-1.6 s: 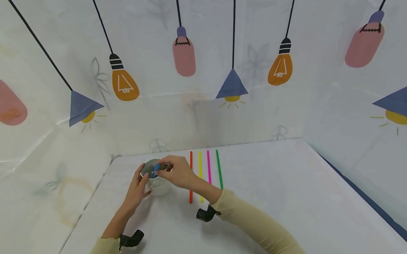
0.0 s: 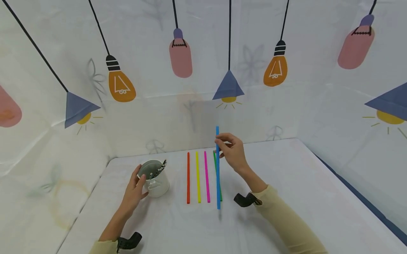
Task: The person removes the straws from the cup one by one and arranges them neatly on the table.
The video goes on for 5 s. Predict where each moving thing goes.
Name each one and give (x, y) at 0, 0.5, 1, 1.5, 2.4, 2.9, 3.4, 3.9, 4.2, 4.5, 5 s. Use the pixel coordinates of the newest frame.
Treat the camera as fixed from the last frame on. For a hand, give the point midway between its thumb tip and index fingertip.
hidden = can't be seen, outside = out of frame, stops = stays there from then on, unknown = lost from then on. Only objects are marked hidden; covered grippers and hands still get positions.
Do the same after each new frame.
blue straw: (218, 168) (224, 170) (225, 171) (227, 173) (226, 174) stops
right hand: (217, 140) (219, 145) (222, 150) (224, 153) (224, 157) (223, 158) (222, 158) (223, 158) (223, 158) (223, 158) (214, 155)

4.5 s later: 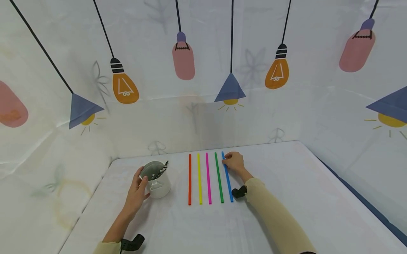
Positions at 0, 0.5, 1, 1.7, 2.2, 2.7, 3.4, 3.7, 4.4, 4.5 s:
black and white striped straw: hidden hidden hidden (162, 171) (162, 171) (164, 170) (189, 163) (210, 158) (241, 162) (243, 163)
right hand: (225, 160) (215, 156) (185, 160) (164, 175) (160, 175) (165, 172) (196, 162) (217, 155) (244, 148) (244, 149)

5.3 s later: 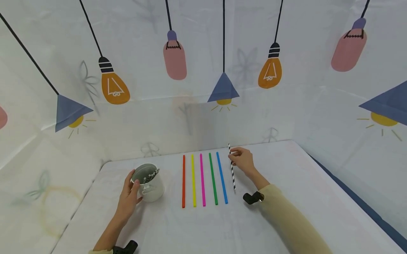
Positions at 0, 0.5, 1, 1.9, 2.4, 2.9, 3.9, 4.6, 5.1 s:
right hand: (230, 154) (225, 157) (226, 160) (225, 161) (225, 161) (225, 160) (174, 163) (154, 175) (153, 175)

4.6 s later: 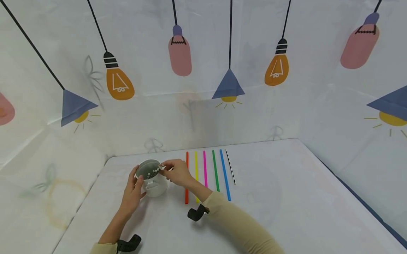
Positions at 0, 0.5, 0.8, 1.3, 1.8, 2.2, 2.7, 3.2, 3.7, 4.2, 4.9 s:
black finely patterned straw: (158, 170) (158, 169) (161, 166) (180, 156) (212, 150) (234, 149) (240, 157) (239, 163) (236, 165) stops
left hand: (138, 172) (139, 172) (138, 172) (135, 165) (141, 164) (143, 165) (144, 164) (146, 163) (143, 163) stops
right hand: (158, 172) (157, 172) (161, 166) (180, 147) (211, 135) (233, 136) (238, 148) (237, 154) (234, 157) stops

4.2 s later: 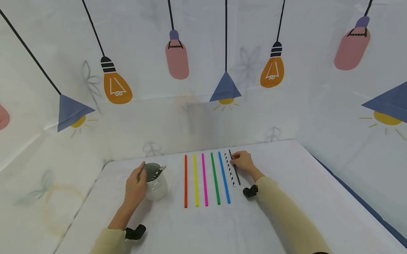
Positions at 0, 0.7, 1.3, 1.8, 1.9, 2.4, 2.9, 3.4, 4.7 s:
black straw with light spots: hidden hidden hidden hidden hidden hidden (159, 172) (160, 170) (173, 158)
right hand: (233, 160) (233, 161) (233, 161) (233, 161) (233, 162) (224, 155) (182, 163) (163, 172) (178, 156)

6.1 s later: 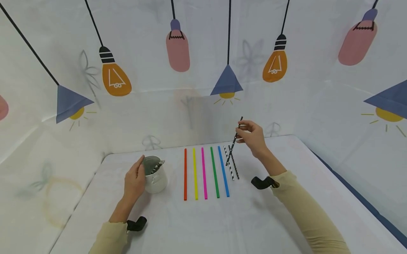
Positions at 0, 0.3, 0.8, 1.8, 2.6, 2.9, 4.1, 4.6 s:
black straw with light spots: (234, 141) (240, 145) (244, 151) (240, 160) stops
right hand: (238, 126) (245, 131) (243, 139) (238, 150) (238, 152) stops

